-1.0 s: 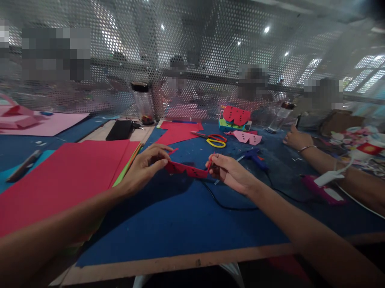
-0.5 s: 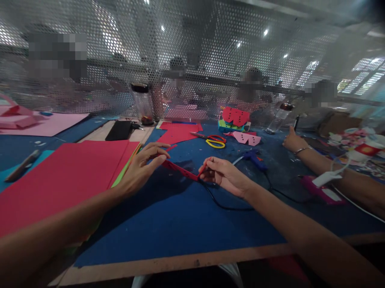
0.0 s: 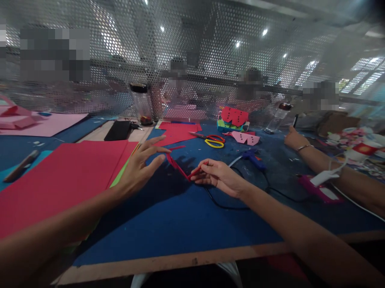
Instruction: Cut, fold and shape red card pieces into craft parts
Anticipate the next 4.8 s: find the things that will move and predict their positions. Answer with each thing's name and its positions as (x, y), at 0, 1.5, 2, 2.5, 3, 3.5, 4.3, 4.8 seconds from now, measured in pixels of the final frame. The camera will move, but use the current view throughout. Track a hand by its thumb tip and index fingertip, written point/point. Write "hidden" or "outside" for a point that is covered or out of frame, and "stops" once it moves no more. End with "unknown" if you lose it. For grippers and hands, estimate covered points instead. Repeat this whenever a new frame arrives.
left hand: (165, 155)/(171, 154) (190, 175)/(192, 177) stops
right hand: (201, 165)/(200, 168) (195, 173)/(195, 174) (198, 169)/(197, 167) (196, 176)/(194, 174) (197, 177)/(196, 177) stops

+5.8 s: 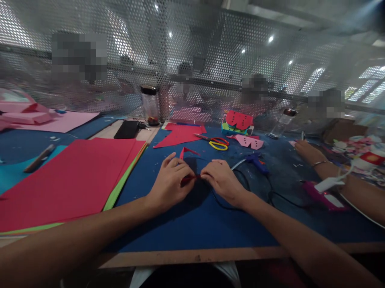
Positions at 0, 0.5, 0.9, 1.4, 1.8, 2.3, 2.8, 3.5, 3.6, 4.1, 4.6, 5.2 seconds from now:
red paper glasses: (184, 157) (182, 157) (182, 156) (182, 155) (183, 174) (173, 178) (176, 181) (177, 186) (175, 186) (174, 189) (167, 189) (168, 191)
left hand: (193, 177)/(193, 179) (194, 177)/(194, 179) (193, 176)/(193, 179) (195, 177)/(194, 180) (183, 156)/(188, 151) (171, 148)/(174, 150) (169, 150)/(172, 149) (170, 149)/(172, 155) (172, 152)/(169, 157) stops
right hand: (202, 175)/(201, 178) (202, 175)/(201, 177) (204, 171)/(201, 175) (192, 152)/(192, 152) (195, 148)/(191, 147) (178, 150)/(172, 150) (180, 145)/(178, 144) (177, 150)/(174, 151) (176, 152)/(174, 152) (177, 151)/(173, 152) (176, 151)/(172, 152) (175, 154)/(172, 153)

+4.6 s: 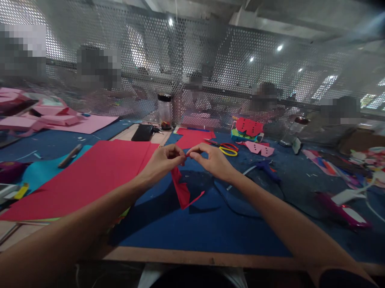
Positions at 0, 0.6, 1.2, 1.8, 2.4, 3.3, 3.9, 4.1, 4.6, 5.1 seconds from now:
red paper glasses: (182, 190) (183, 192) (179, 194) (178, 195) stops

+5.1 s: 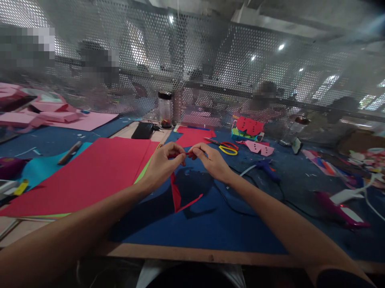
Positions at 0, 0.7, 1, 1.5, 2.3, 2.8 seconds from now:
red paper glasses: (176, 194) (176, 195) (176, 195) (178, 191) (179, 183) (187, 171)
left hand: (185, 155)/(185, 156) (186, 155)/(185, 155) (187, 156)/(186, 157) (184, 154)/(184, 155) (180, 148)/(177, 148) (181, 150)/(181, 150)
right hand: (193, 150)/(190, 154) (189, 154)/(189, 156) (190, 153)/(189, 156) (197, 145)/(192, 145) (195, 190)/(193, 189) (212, 166)/(208, 166)

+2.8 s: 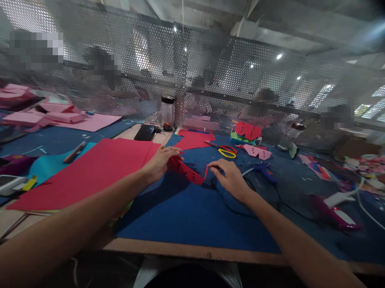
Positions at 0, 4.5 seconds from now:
red paper glasses: (187, 172) (246, 123)
right hand: (211, 168)/(207, 168) (252, 121)/(254, 120)

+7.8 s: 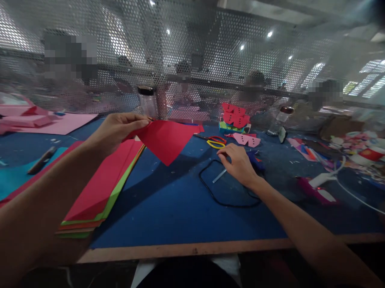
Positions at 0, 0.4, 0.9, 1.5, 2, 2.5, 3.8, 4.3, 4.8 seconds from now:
cut red card piece: (168, 139) (173, 140) (184, 148) (179, 148) (183, 153) (188, 158) hidden (182, 166) (182, 199)
left hand: (149, 123)/(150, 123) (151, 129)/(151, 127) (156, 134)/(157, 131) (155, 139)/(154, 132) unknown
right hand: (221, 156)/(218, 156) (221, 153)/(218, 149) (229, 152)/(225, 151) (252, 162)/(256, 160) (250, 159)/(251, 156) (228, 162)/(227, 157) (240, 175)/(241, 176) (257, 175)/(254, 177) (232, 191)/(230, 192)

